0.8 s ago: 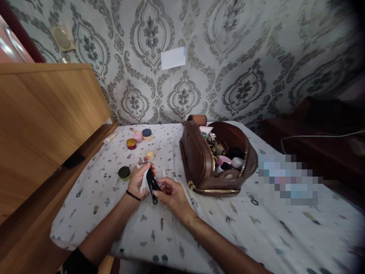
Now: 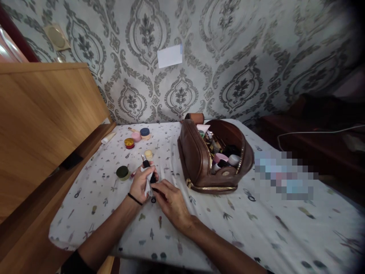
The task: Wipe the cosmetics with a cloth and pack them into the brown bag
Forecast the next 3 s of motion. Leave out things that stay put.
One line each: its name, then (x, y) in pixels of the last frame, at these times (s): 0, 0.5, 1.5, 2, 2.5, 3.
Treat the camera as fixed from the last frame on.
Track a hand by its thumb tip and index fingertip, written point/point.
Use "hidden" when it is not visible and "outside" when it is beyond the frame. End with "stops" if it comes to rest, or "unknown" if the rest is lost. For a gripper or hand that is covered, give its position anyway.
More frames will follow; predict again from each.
black cosmetic tube: (149, 170) (150, 202) (155, 194) (146, 192) (136, 181) (142, 161)
white cloth: (148, 182) (144, 202) (142, 211) (120, 210) (124, 184) hidden
left hand: (156, 164)/(151, 163) (161, 179)/(161, 201) (158, 215)/(164, 193) (139, 183)/(144, 192) (115, 161)/(124, 167) unknown
right hand: (154, 192)/(146, 189) (159, 176)/(155, 181) (162, 177)/(162, 180) (162, 178)/(162, 176) (151, 189)/(157, 188) (157, 182)/(158, 185)

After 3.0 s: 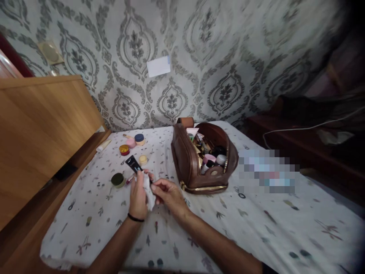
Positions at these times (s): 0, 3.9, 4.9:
white cloth: hidden (190, 122) (163, 184)

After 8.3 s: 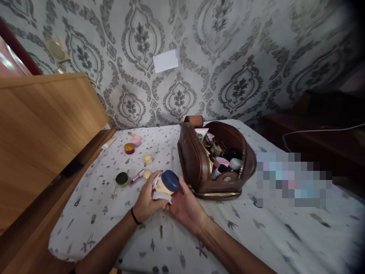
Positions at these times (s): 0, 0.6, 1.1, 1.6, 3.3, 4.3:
white cloth: (160, 193) (148, 186) (157, 199) (149, 190) (193, 127) (198, 128)
cream jar with blue lid: (168, 183) (157, 191) (165, 188) (177, 187) (214, 131) (209, 135)
left hand: (167, 198)/(161, 172) (151, 179)/(159, 180) (167, 199)/(162, 173) (153, 185)/(160, 172) (193, 127)/(190, 130) (194, 125)/(196, 128)
right hand: (175, 173)/(159, 178) (161, 188)/(158, 182) (171, 175)/(160, 185) (180, 192)/(174, 176) (216, 136)/(207, 125) (211, 139)/(201, 130)

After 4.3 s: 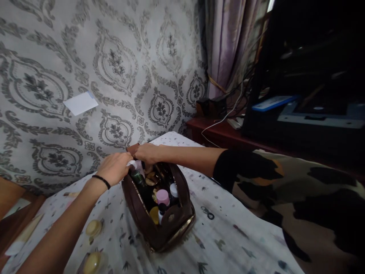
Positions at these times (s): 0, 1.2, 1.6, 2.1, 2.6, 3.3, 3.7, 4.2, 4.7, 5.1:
white cloth: (132, 164) (95, 184) (92, 228) (80, 221) (66, 221) outside outside outside outside outside
red jar with gold lid: (60, 226) (60, 226) (60, 226) (60, 226) (82, 232) (118, 243) (117, 242) (112, 261) (109, 268) (114, 252)
left hand: (126, 164)/(131, 164) (99, 182)/(104, 174) (90, 228)/(92, 214) (78, 226)/(83, 212) (68, 222)/(64, 215) outside/(107, 241) outside/(98, 245) outside/(93, 271) (75, 265)/(93, 246) outside/(93, 241)
right hand: (149, 168)/(138, 161) (143, 166)/(139, 164) (108, 217)/(102, 217) outside outside (104, 258)/(102, 270) outside/(106, 252) outside/(100, 265) outside/(101, 270) (103, 262)/(99, 273)

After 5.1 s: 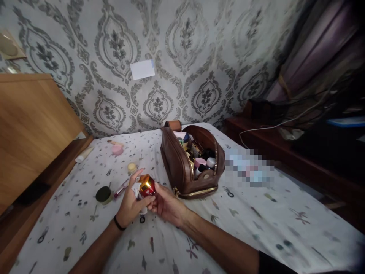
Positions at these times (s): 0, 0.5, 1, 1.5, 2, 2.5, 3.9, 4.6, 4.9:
white cloth: (138, 194) (138, 193) (142, 193) (144, 191) (158, 162) (192, 146) (197, 153) (198, 154) (191, 138)
red jar with gold lid: (147, 186) (147, 186) (148, 185) (147, 183) (162, 155) (196, 146) hidden hidden (194, 153)
left hand: (153, 193)/(143, 170) (151, 193)/(145, 176) (149, 192)/(146, 174) (148, 188)/(147, 174) (168, 157)/(163, 142) (196, 151)/(199, 140) (195, 154)/(201, 149) (194, 156)/(202, 152) (201, 141)/(203, 135)
right hand: (156, 181)/(147, 189) (152, 184)/(148, 188) (153, 186)/(151, 180) (154, 188)/(152, 179) (159, 184)/(151, 186) stops

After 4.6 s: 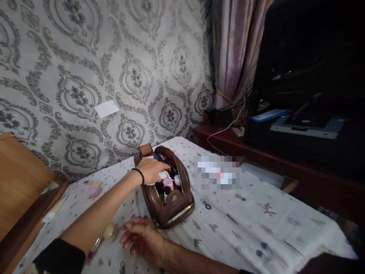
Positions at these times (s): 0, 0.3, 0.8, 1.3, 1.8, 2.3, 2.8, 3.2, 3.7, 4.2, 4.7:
white cloth: (164, 176) (150, 164) (88, 177) (95, 187) (101, 238) (120, 245) (109, 242) (113, 238) (113, 244) (117, 244) (118, 239)
pink jar: (94, 190) (94, 190) (94, 190) (106, 202) (123, 217) (129, 226) (119, 242) (123, 229) (123, 229) (127, 221) (122, 229)
left hand: (160, 179)/(168, 172) (158, 165)/(161, 158) (94, 170)/(94, 174) (99, 188)/(96, 184) (115, 225)/(120, 203) (111, 225)/(123, 215) (109, 222)/(114, 214) (116, 232)/(119, 212) (117, 233)/(118, 214) (115, 226)/(118, 219) (113, 237)/(114, 215)
right hand: (126, 225)/(123, 230) (125, 226)/(123, 230) (124, 224)/(121, 228) (123, 221)/(120, 226) (128, 214)/(120, 222) (120, 229)/(121, 226) (116, 252)/(115, 232) (130, 220)/(121, 225) (129, 216)/(119, 229) (133, 207)/(121, 222) (125, 227)/(125, 227)

